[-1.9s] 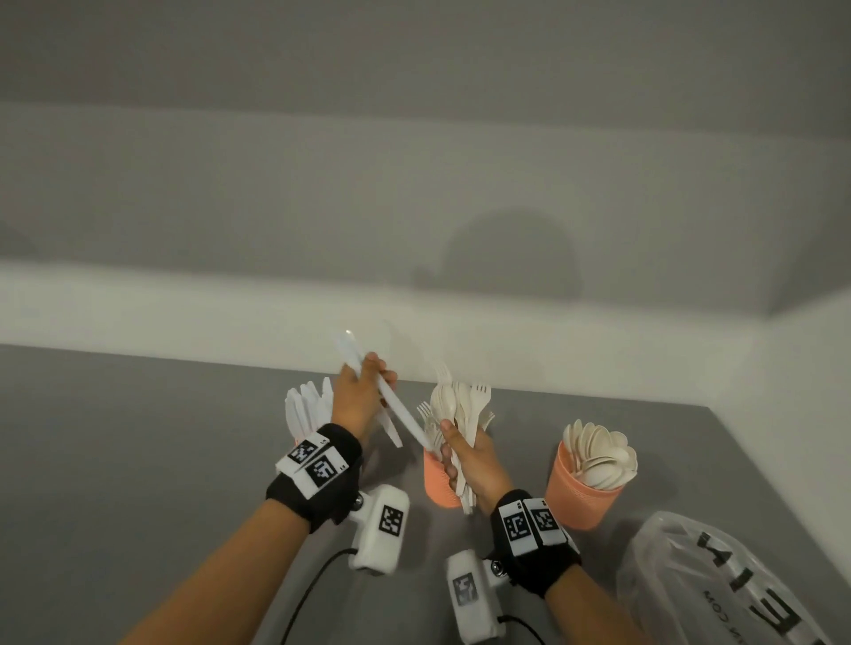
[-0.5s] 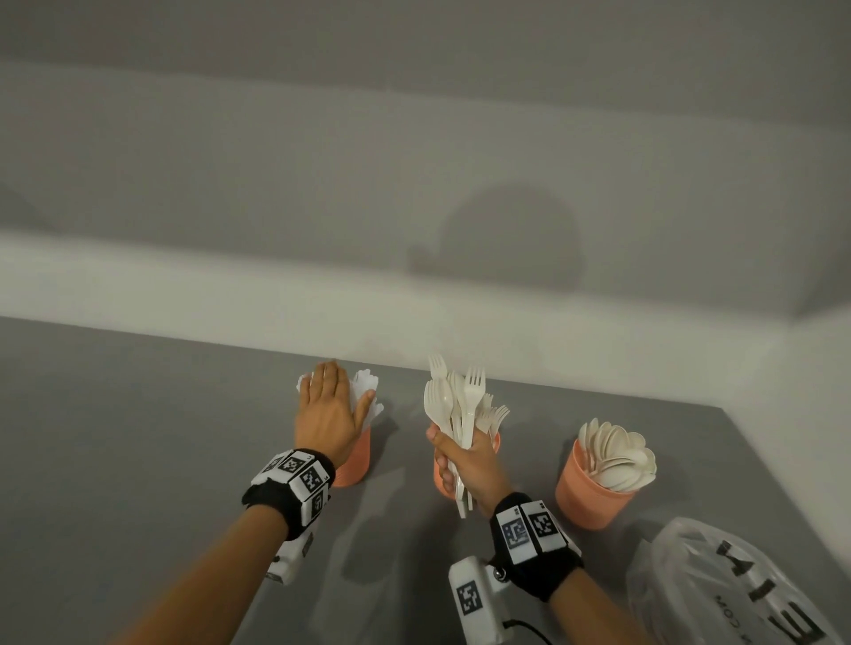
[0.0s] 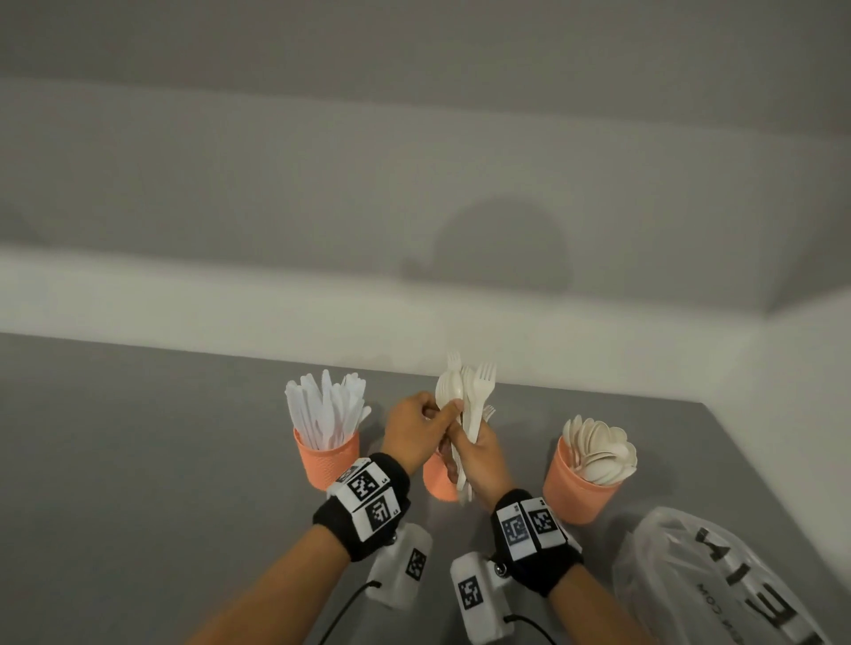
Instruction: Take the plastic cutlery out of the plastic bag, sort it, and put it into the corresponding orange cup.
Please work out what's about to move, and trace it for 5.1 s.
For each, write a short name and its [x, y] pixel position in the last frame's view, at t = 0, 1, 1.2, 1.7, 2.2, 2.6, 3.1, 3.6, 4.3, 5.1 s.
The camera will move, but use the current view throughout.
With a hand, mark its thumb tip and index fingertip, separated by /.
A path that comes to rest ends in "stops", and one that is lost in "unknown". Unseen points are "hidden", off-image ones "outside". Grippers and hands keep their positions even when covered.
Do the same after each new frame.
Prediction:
bunch of white plastic cutlery, mostly spoons: [464, 420] [508, 429] [517, 435] [565, 443] [583, 439] [585, 449] [571, 470] [560, 459] [566, 461] [574, 456]
bunch of white plastic forks: hidden [462, 401] [468, 396] [459, 367] [544, 410] [529, 406] [490, 420] [502, 436] [516, 421] [523, 440]
left hand: [460, 399]/[449, 417] [495, 369]/[489, 389] [498, 373]/[494, 381] [471, 338]/[478, 352] [592, 403]/[565, 391] [541, 377]/[535, 380] [510, 378]/[509, 399] [533, 398]/[536, 418] [533, 394]/[540, 417] [547, 405]/[555, 433]
right hand: [447, 413]/[438, 423] [482, 421]/[484, 449] [494, 427]/[477, 431] [539, 430]/[531, 440] [566, 435]/[565, 429] [566, 453]/[561, 437] [559, 450]/[548, 461] [550, 438]/[521, 439] [545, 442]/[533, 443] [564, 435]/[550, 437]

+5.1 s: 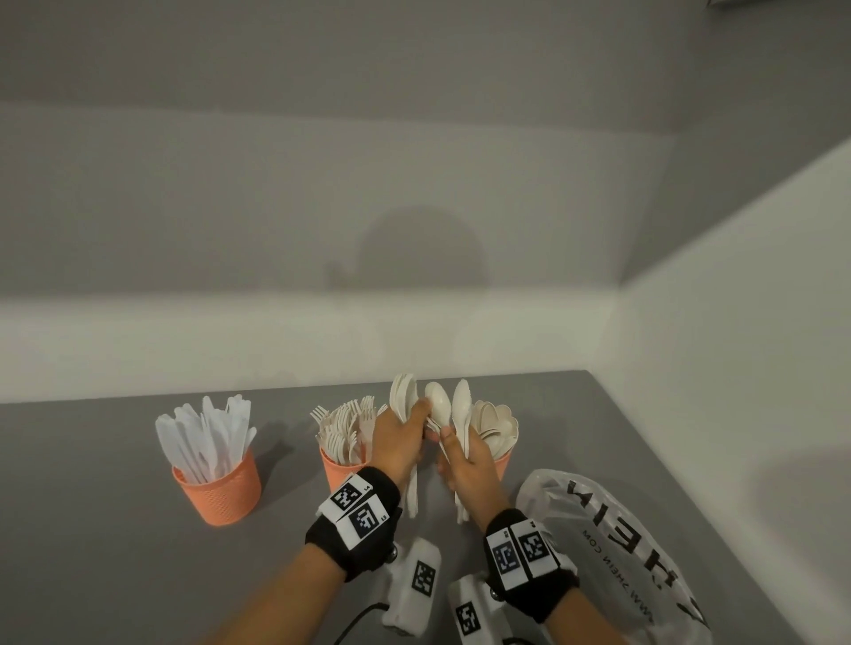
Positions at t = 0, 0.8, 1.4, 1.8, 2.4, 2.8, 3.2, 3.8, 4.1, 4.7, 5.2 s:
bunch of white plastic cutlery, mostly spoons: [456, 439] [451, 438] [518, 366] [509, 382] [497, 400] [496, 403] [496, 402] hidden hidden hidden hidden
bunch of white plastic forks: [406, 434] [393, 424] [345, 347] [346, 383] [365, 398] [367, 409] [373, 416] hidden hidden hidden hidden
left hand: [425, 395]/[435, 421] [415, 396]/[403, 414] [360, 301]/[356, 327] [355, 347]/[361, 381] [384, 369]/[384, 389] [378, 395]/[370, 361] [379, 404]/[385, 391] [385, 412]/[380, 403] [380, 420]/[392, 383] [367, 412]/[358, 388] [379, 409]/[368, 406]
right hand: [443, 421]/[435, 426] [427, 417]/[419, 442] [491, 342]/[503, 371] [491, 350]/[494, 385] [471, 371]/[481, 403] [475, 386]/[492, 364] [482, 379]/[486, 379] [479, 399]/[477, 386] [465, 403]/[471, 395] [455, 410]/[467, 392] [460, 416]/[455, 398]

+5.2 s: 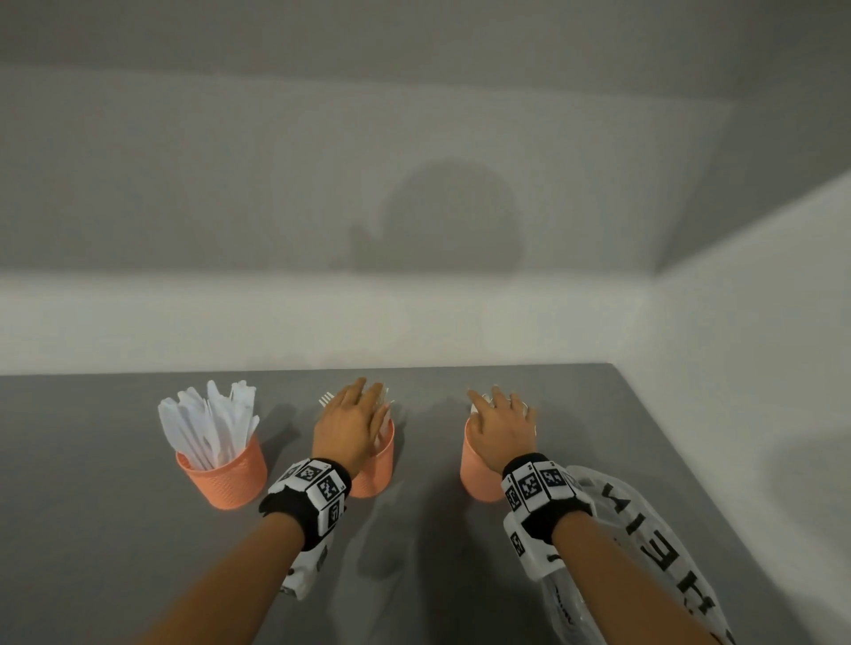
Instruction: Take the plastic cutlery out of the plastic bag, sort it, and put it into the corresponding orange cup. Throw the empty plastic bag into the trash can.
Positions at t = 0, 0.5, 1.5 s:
left hand: [388, 403]/[378, 396] [404, 402]/[376, 377] outside/[361, 630]
right hand: [474, 412]/[469, 391] [445, 419]/[469, 393] [557, 526]/[606, 468]

